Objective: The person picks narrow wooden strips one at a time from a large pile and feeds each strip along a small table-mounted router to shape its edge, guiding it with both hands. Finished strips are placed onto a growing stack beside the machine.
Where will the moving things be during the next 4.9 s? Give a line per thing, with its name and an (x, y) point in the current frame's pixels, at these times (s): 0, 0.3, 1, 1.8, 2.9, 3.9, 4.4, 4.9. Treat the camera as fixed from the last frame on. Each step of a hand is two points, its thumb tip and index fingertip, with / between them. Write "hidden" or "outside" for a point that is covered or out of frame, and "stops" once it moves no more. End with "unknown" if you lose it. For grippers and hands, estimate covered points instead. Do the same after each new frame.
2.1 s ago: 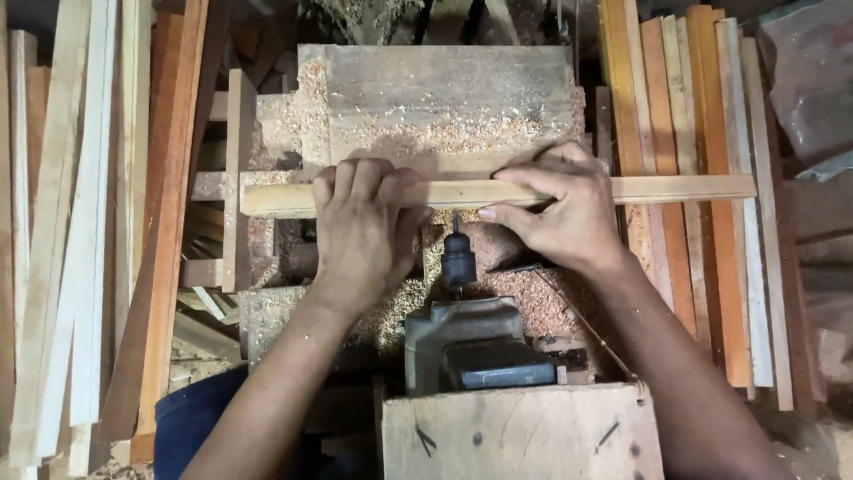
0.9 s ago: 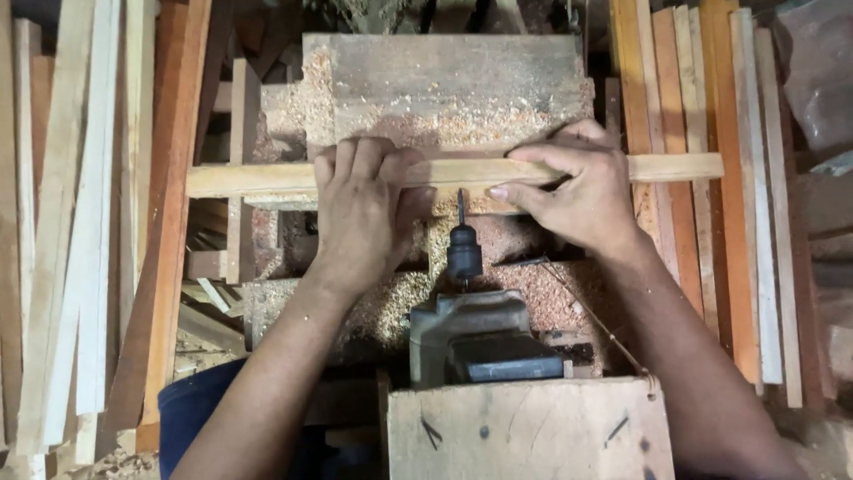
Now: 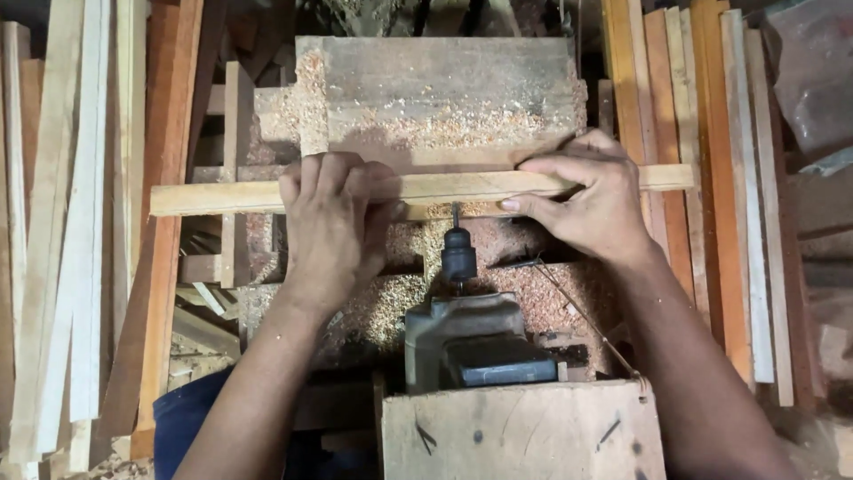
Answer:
pale wooden strip: (422, 188) (401, 175) (374, 170) (335, 174) (299, 181) (266, 186) (264, 188) (240, 183)
left hand: (391, 216)/(382, 186) (415, 196)/(408, 166) (390, 213)/(399, 170) (409, 199)/(403, 165) (411, 201)/(403, 172) (394, 207)/(395, 177) (418, 198)/(410, 174) (418, 196)/(412, 168)
right hand: (506, 202)/(523, 170) (490, 193)/(504, 162) (513, 189)/(525, 154) (509, 189)/(522, 160) (498, 194)/(513, 161) (501, 190)/(511, 155) (495, 197)/(502, 169) (498, 190)/(503, 164)

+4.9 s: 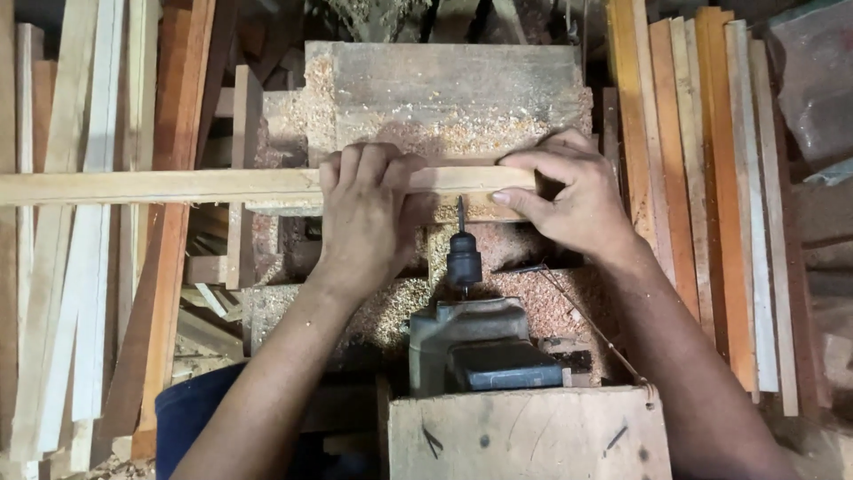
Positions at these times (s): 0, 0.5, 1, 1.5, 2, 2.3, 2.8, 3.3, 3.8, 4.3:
pale wooden strip: (248, 185) (234, 186) (228, 190) (200, 184) (203, 187) (196, 189) (304, 182) (679, 163) (710, 197) (703, 186)
orange wooden strip: (176, 217) (176, 217) (176, 217) (176, 217) (176, 217) (176, 217) (176, 217) (176, 217) (176, 217) (135, 266)
left hand: (424, 200)/(418, 172) (388, 212)/(400, 174) (428, 200)/(413, 176) (428, 205)/(425, 169) (428, 199)/(421, 180) (426, 211)/(419, 182) (377, 176)/(380, 144) (666, 271)/(711, 217) (732, 285)/(748, 222) (90, 286)/(70, 309)
right hand: (503, 195)/(509, 169) (501, 188)/(506, 157) (490, 194)/(491, 167) (484, 195)/(481, 167) (485, 197)/(480, 170) (482, 205)/(483, 177) (550, 204)/(631, 58) (736, 345)/(756, 309) (712, 291)/(738, 273) (419, 255)/(384, 179)

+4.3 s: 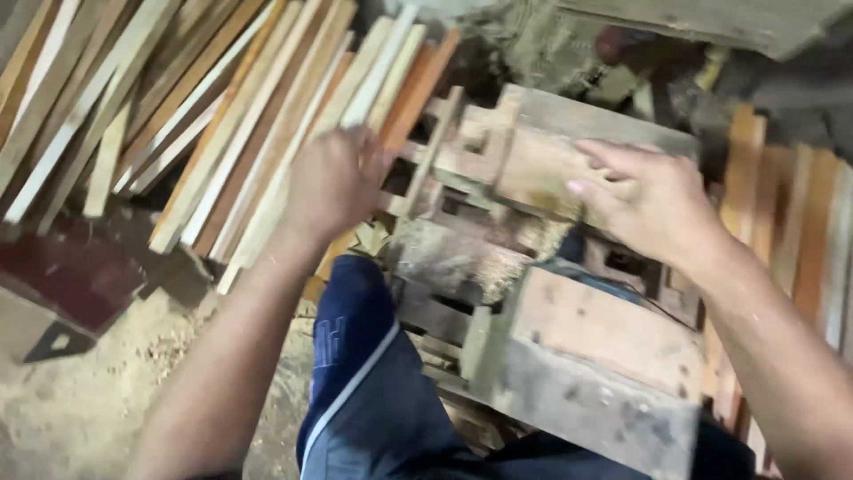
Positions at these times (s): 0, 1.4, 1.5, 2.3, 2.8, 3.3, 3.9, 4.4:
orange wooden strip: (377, 163) (493, 154) (559, 164) (756, 246) (754, 245) (749, 246) (730, 242) (715, 235)
left hand: (383, 151)/(364, 161) (353, 171)/(346, 152) (411, 166)/(414, 147) (561, 207)/(572, 192) (575, 202)/(582, 190) (572, 201)/(576, 190) (569, 200)/(569, 191) (547, 201)/(551, 185)
right hand: (576, 188)/(573, 140) (429, 170)/(413, 148) (496, 173)/(485, 150) (616, 220)/(634, 201) (626, 221)/(643, 204) (620, 216)/(634, 201) (612, 213)/(627, 199) (628, 220)/(646, 202)

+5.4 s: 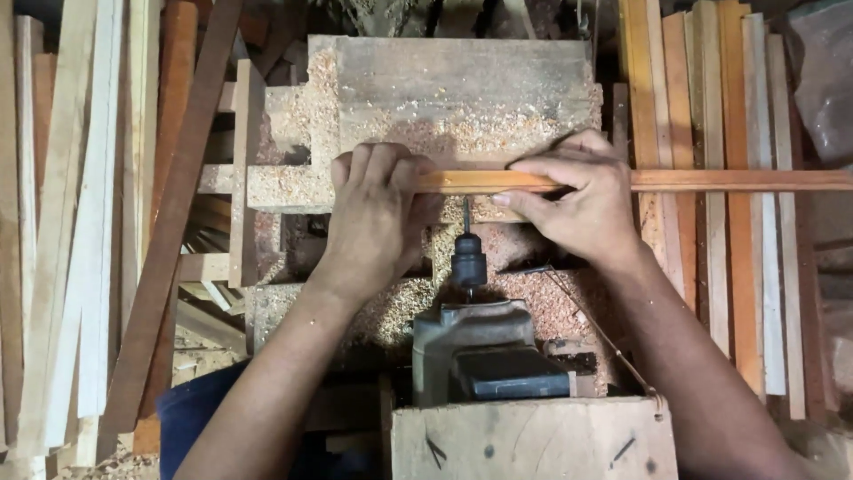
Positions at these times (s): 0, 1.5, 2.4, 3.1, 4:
orange wooden strip: (613, 180) (576, 184) (550, 175) (533, 186) (509, 188)
left hand: (431, 198)/(428, 182) (415, 207)/(412, 188) (416, 200)/(406, 174) (400, 204)/(382, 188) (428, 203)/(406, 190)

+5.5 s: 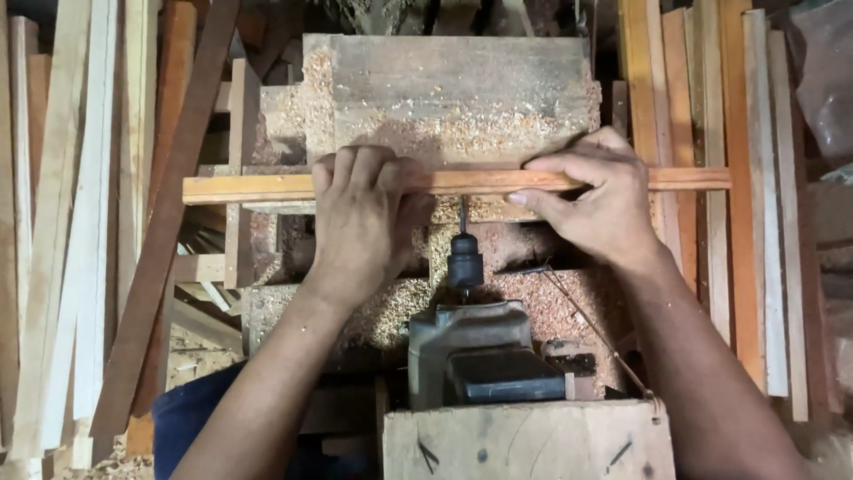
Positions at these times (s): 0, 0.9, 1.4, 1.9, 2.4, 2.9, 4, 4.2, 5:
orange wooden strip: (457, 183) (429, 183) (426, 191) (402, 185) (396, 183) (372, 187) (334, 197) (329, 188) (305, 194)
left hand: (425, 201)/(411, 180) (423, 201)/(412, 176) (418, 208)/(399, 194) (419, 201)/(411, 176) (406, 196)/(406, 182) (417, 199)/(408, 176) (418, 202)/(409, 189) (398, 210)/(392, 187) (420, 202)/(407, 185)

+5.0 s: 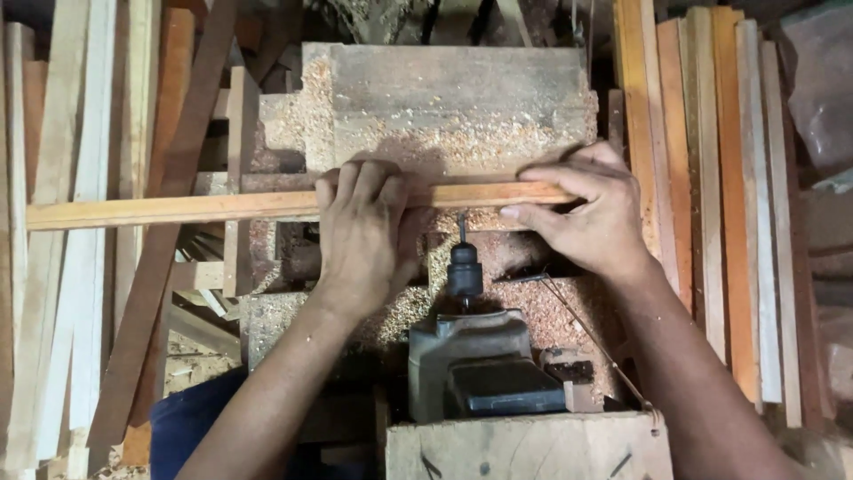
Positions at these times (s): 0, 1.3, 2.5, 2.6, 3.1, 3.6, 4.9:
orange wooden strip: (309, 203) (278, 195) (257, 199) (260, 201) (236, 195) (233, 200) (203, 197)
right hand: (507, 208)/(523, 174) (502, 202)/(513, 177) (502, 204)/(508, 181) (502, 204)/(508, 181) (499, 201)/(504, 174) (495, 203)/(499, 174) (484, 201)/(483, 176)

